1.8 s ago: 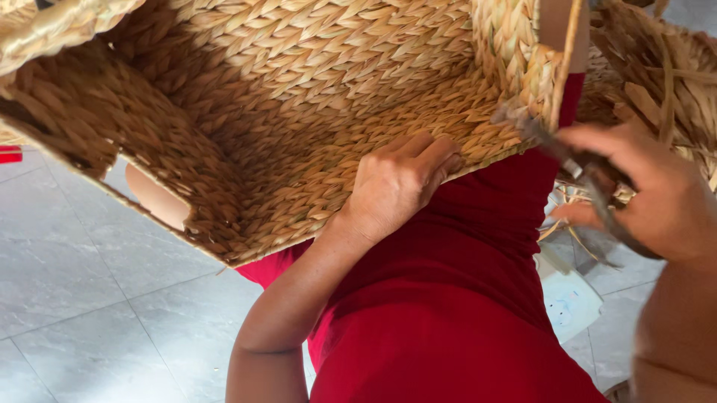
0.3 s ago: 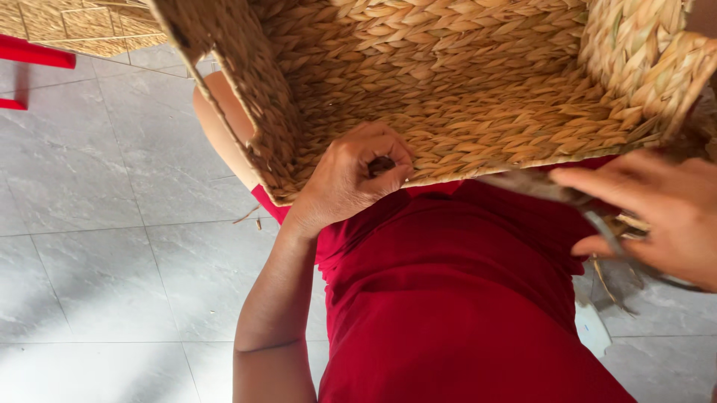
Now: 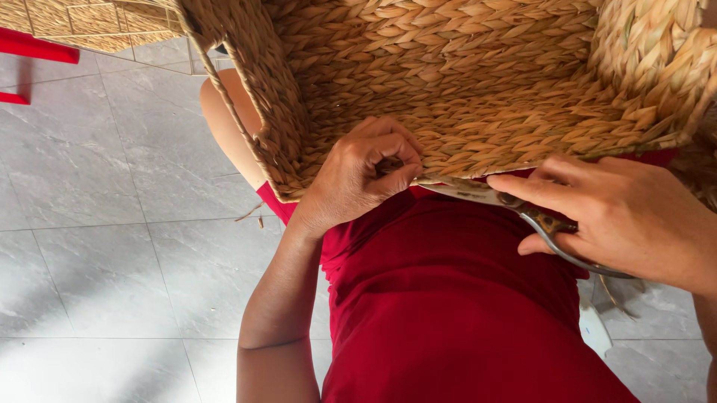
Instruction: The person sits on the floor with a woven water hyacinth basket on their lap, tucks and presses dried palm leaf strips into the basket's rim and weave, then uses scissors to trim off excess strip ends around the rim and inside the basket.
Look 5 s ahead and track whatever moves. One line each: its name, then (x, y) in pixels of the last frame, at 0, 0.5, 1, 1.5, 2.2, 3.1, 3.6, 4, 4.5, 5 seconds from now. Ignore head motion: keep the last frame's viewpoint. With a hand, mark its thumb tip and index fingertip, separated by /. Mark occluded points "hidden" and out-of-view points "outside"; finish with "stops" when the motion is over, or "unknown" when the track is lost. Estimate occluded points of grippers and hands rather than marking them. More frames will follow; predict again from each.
rectangular woven water hyacinth basket: (437, 62) (427, 60) (437, 33) outside outside outside outside outside outside outside
metal scissors: (527, 208) (521, 206) (566, 145) (573, 139) outside outside (678, 67) (660, 107) (624, 76) (613, 45)
left hand: (418, 171)/(409, 168) (415, 168)/(412, 159) (414, 172)/(427, 143) (238, 105)/(193, 68) (263, 94)/(253, 41) (258, 55)/(250, 6) outside outside outside outside
right hand: (533, 257)/(487, 176) (533, 241)/(494, 178) (550, 182)/(561, 115) (559, 182)/(570, 108) (679, 96)/outside outside (635, 75)/(655, 45) (641, 154)/(634, 77) (595, 109)/(607, 50) (606, 77)/(590, 26)

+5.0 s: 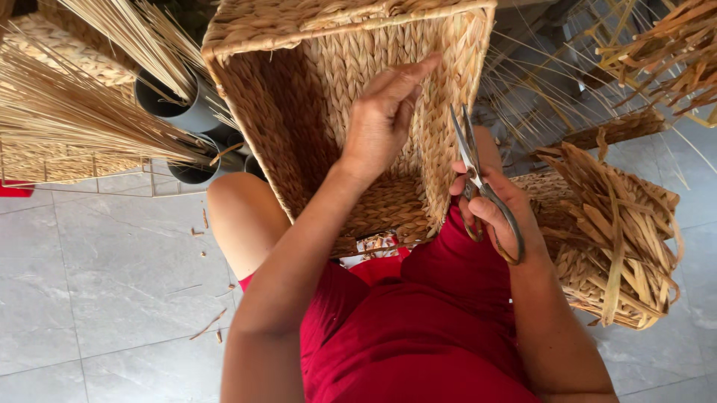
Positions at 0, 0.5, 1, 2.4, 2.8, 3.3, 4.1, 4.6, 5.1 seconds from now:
rectangular woven water hyacinth basket: (353, 112) (347, 109) (346, 109) (361, 141) (395, 146) (392, 154) (376, 172) (387, 162) (391, 149)
metal scissors: (475, 179) (473, 169) (468, 156) (473, 165) (525, 189) (534, 204) (525, 300) (457, 212) (465, 213)
left hand: (420, 87)/(442, 57) (449, 89)/(445, 81) (448, 92)/(443, 84) (296, 196)/(267, 174) (293, 190)/(274, 165) (278, 183)/(259, 157) (303, 146)/(340, 124) (322, 123)/(349, 106) (415, 199)/(415, 194)
right hand: (476, 201)/(459, 166) (465, 188)/(459, 156) (452, 166)/(452, 140) (451, 172)/(461, 153) (501, 199)/(515, 169) (513, 219)/(522, 191) (503, 317)/(512, 280) (456, 235)/(449, 195) (470, 241)/(456, 199)

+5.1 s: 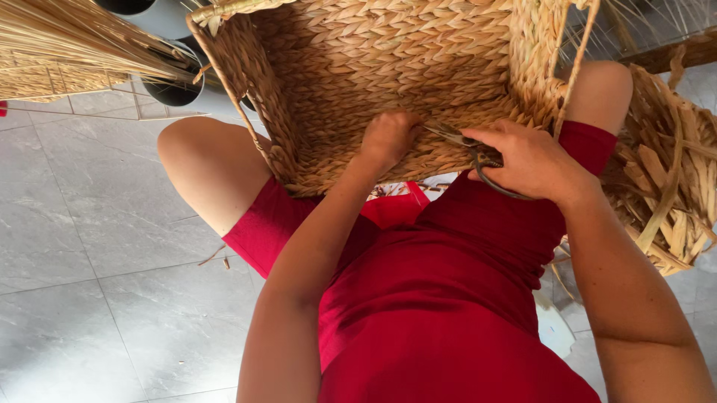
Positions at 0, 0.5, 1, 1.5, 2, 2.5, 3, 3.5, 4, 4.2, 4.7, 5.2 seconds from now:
rectangular woven water hyacinth basket: (398, 67) (389, 70) (389, 69) (388, 69) (389, 69) (386, 50) (391, 45) (375, 34) (390, 18) (397, 37) (426, 57) (398, 70)
metal scissors: (473, 146) (469, 138) (462, 138) (539, 121) (579, 94) (548, 89) (553, 47) (531, 56) (528, 75) (526, 106) (558, 129) (571, 133)
left hand: (420, 128)/(421, 122) (412, 117)/(408, 115) (416, 117)/(411, 112) (392, 96)/(389, 95) (348, 119)/(341, 93) (243, 91)/(220, 74) (252, 82)/(252, 58) (211, 104)/(239, 94) (265, 119)/(266, 118) (280, 133)/(288, 135) (262, 102)/(275, 94) (266, 92)/(284, 88)
right hand: (474, 176)/(465, 129) (467, 168)/(462, 128) (465, 163)/(456, 129) (510, 124)/(519, 80) (553, 110)/(569, 83) (527, 102)/(546, 73) (547, 49)/(543, 24) (535, 58)/(525, 42) (542, 47)/(519, 55) (540, 53)/(511, 68) (576, 36)/(549, 31) (538, 46)/(523, 53)

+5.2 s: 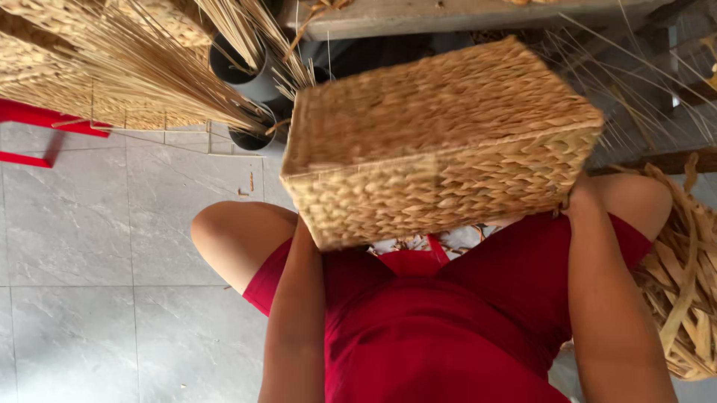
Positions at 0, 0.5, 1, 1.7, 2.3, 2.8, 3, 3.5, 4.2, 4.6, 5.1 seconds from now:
rectangular woven water hyacinth basket: (439, 146) (440, 144) (455, 125) (451, 161) (437, 157) (420, 154) stops
metal scissors: (601, 224) (617, 232) (636, 241) (683, 305) (673, 311) (689, 314) (683, 316) (516, 263) (476, 221) (478, 218) (482, 228)
left hand: (323, 150)/(338, 148) (324, 147)/(342, 147) (272, 181)/(297, 174) (266, 214)/(295, 210) (263, 239)/(254, 222) (435, 177)/(442, 157) (434, 176)/(442, 153) (435, 179)/(440, 169) (433, 170)/(433, 169) (435, 170)/(435, 169) (453, 195)/(455, 184)
right hand: (571, 141)/(557, 144) (569, 146)/(557, 145) (647, 192)/(627, 175) outside/(704, 268) (707, 292)/(688, 276) (693, 309)/(707, 273) (680, 313)/(680, 277) (502, 304)/(532, 251) (476, 252)/(475, 207) (478, 250)/(475, 206) (479, 260)/(485, 212)

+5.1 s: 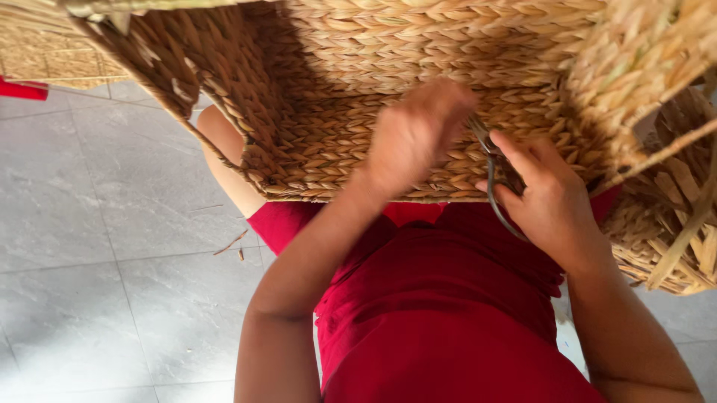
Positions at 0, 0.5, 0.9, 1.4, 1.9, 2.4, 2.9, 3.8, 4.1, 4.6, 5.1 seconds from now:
rectangular woven water hyacinth basket: (414, 73) (412, 78) (424, 79) (407, 80) (394, 85) (386, 75) (388, 67) (399, 63) stops
metal scissors: (491, 151) (502, 157) (502, 159) (502, 183) (497, 186) (559, 177) (601, 159) (613, 116) (610, 116) (610, 118) (563, 127)
left hand: (459, 118)/(462, 103) (443, 207)/(434, 150) (407, 158)/(403, 129) (522, 92)/(542, 72) (524, 90)/(527, 78) (538, 96)/(533, 84) (531, 92)/(533, 84) (537, 81)/(538, 78) (542, 78)/(539, 76) (543, 80)/(537, 78) (531, 62)/(528, 59)
right hand: (487, 187)/(495, 133) (490, 181)/(511, 140) (492, 183)/(513, 140) (487, 204)/(511, 166) (483, 207)/(509, 171) (540, 207)/(554, 158) (631, 197)/(617, 149) (556, 140)/(564, 122) (547, 141)/(556, 124) (551, 140)/(558, 122) (577, 153)/(578, 126)

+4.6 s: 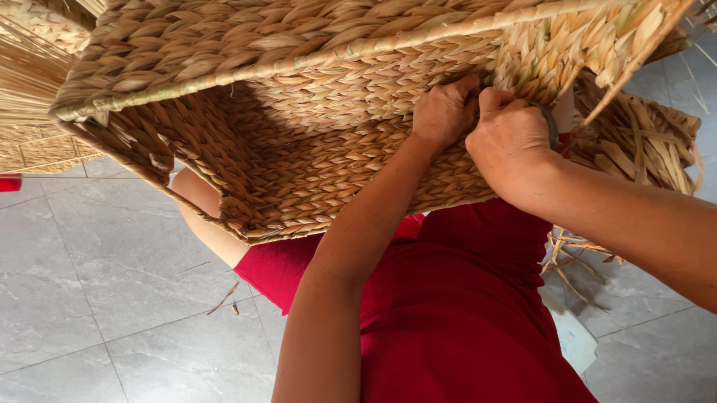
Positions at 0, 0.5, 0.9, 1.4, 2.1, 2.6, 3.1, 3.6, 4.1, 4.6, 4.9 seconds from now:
rectangular woven water hyacinth basket: (353, 101) (352, 105) (335, 96) (331, 101) (336, 101) (340, 103) (335, 100) (332, 96) (329, 88) (332, 88) (347, 80)
metal scissors: (543, 118) (503, 133) (526, 179) (505, 162) (506, 151) (504, 143) (503, 150) (499, 154) (511, 99) (505, 83) (493, 126)
left hand: (480, 95)/(475, 94) (465, 82)/(462, 80) (479, 65)/(481, 50) (501, 61)/(496, 61) (494, 65)/(490, 70) (494, 67)/(493, 69) (498, 1)/(506, 7) outside outside outside (460, 4)/(467, 17)
right hand: (499, 145)/(501, 128) (521, 153)/(515, 129) (528, 196)/(518, 164) (522, 174)/(501, 148) (517, 159)/(504, 134) (504, 155)/(503, 126) (502, 163)/(499, 132) (498, 175)/(497, 133) (518, 112)/(513, 73) (495, 93)/(513, 51) (485, 135)/(490, 99)

